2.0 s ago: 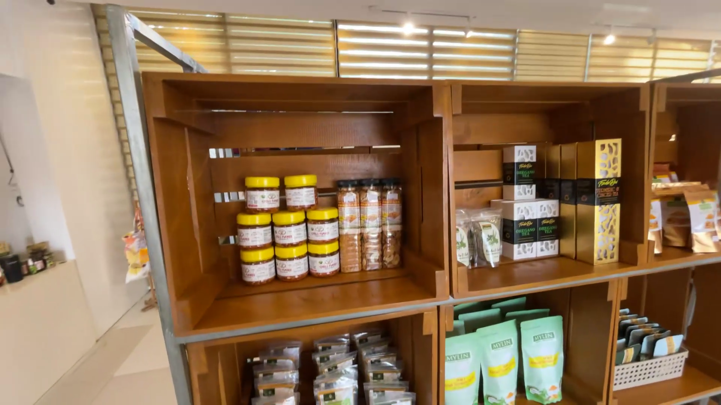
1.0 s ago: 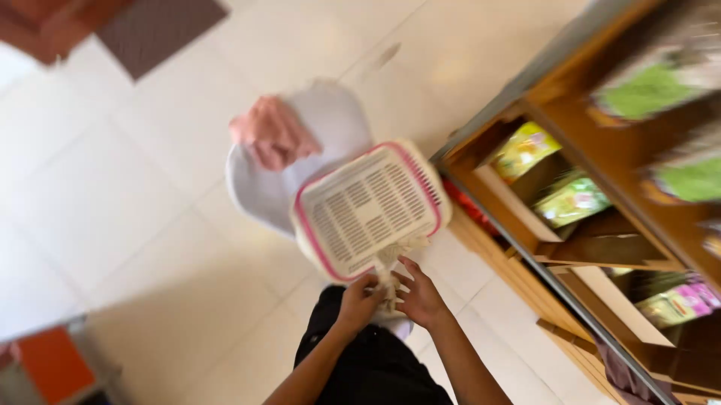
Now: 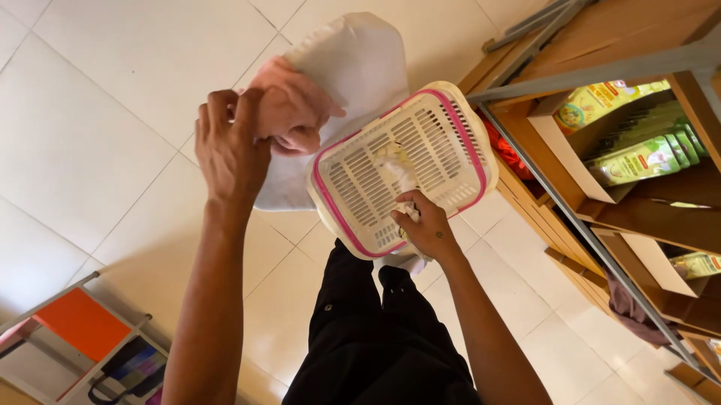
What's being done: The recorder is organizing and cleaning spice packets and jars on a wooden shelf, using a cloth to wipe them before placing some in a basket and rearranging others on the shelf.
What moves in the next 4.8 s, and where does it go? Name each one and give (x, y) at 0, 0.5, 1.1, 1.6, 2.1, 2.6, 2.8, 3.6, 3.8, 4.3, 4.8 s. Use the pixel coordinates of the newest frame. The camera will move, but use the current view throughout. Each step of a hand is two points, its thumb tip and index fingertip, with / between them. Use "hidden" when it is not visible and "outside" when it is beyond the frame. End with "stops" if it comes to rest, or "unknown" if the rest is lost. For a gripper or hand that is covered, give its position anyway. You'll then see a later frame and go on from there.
pink cloth: (291, 107) (282, 118) hidden hidden hidden hidden hidden hidden (276, 116) stops
crumpled whitish rag: (399, 180) (399, 216) hidden hidden hidden hidden hidden (339, 189) stops
three tall black-lidded spice jars: hidden hidden hidden hidden hidden hidden hidden hidden outside (386, 250) (362, 224)
white basket with pink rim: (401, 169) (402, 178) (391, 191) stops
left hand: (258, 131)/(257, 91) (270, 147)/(264, 116) (473, 199)/(491, 162) unknown
right hand: (393, 215)/(400, 203) (385, 217)/(393, 203) (500, 253)/(532, 220) unknown

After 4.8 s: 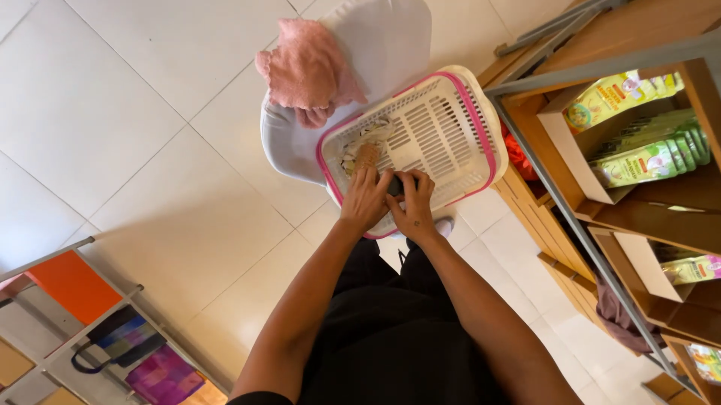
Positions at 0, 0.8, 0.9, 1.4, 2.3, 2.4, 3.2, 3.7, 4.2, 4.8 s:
left hand: (395, 195)/(389, 172) (380, 205)/(383, 178) (376, 212)/(378, 180) (389, 204)/(391, 183) unknown
right hand: (388, 197)/(397, 172) (412, 201)/(418, 176) (416, 199)/(425, 173) (438, 208)/(448, 188) unknown

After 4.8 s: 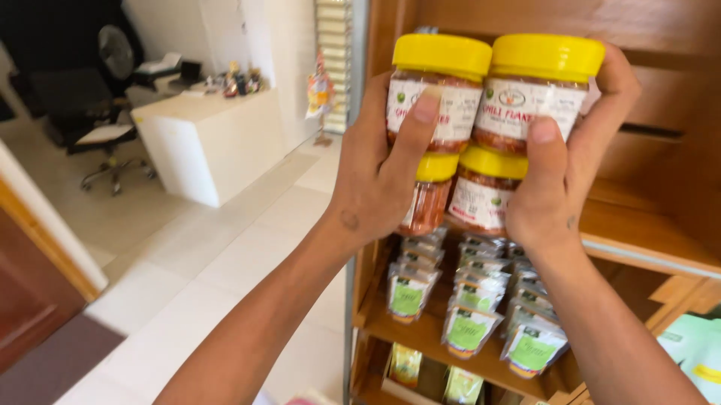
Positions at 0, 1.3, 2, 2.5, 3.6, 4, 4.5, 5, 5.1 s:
pair of yellow-lidded chili flake jars: (430, 129) outside outside outside outside stops
pair of yellow-lidded chili flake jars: (520, 129) outside outside outside outside stops
left hand: (423, 104)/(418, 87) outside outside outside outside outside outside/(280, 399) (546, 198)/(529, 145) (550, 148)/(517, 104)
right hand: (535, 128)/(586, 67) outside outside outside outside outside outside (575, 215)/(624, 155) (572, 151)/(622, 90)

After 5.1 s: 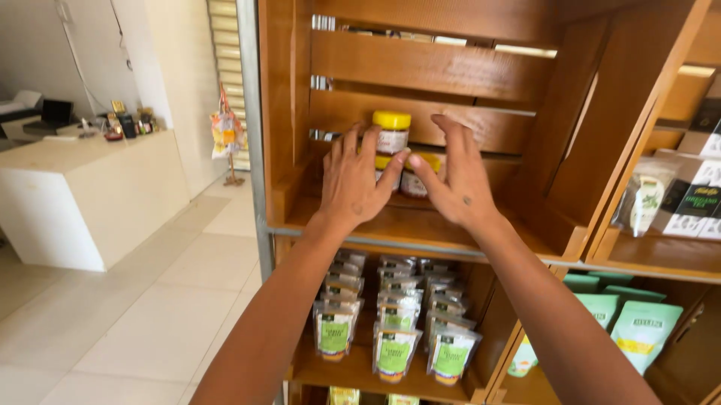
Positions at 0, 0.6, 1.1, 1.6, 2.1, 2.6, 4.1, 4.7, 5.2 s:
pair of yellow-lidded chili flake jars: (377, 172) (370, 171) (370, 166) (377, 144) (313, 161) outside outside stops
pair of yellow-lidded chili flake jars: (404, 153) (402, 150) (406, 149) (431, 132) (386, 158) outside outside stops
left hand: (402, 159)/(378, 128) (410, 180)/(368, 112) (397, 188)/(372, 138) (408, 176)/(380, 111) (351, 209)/(317, 126) outside outside outside outside
right hand: (415, 160)/(438, 118) (379, 137)/(405, 107) (382, 138)/(418, 112) (407, 119)/(449, 83) (349, 141)/(408, 96) outside/(190, 359) outside outside outside

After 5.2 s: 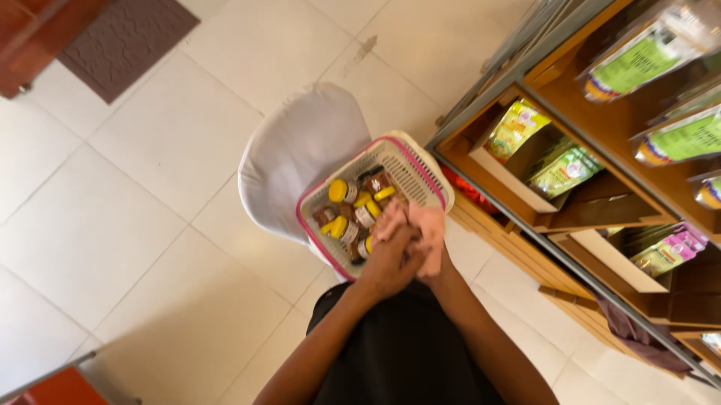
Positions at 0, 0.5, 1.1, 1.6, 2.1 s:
pink cloth: (415, 228) (403, 251) (433, 237) (471, 225) (537, 271)
left hand: (416, 248)/(412, 232) (362, 276)/(354, 249) (423, 255)/(406, 248) (467, 291)/(473, 245) (525, 318)/(510, 263)
right hand: (419, 220)/(393, 218) (424, 236)/(399, 233) (456, 223)/(436, 218) (477, 230)/(461, 220) (557, 264)/(530, 249)

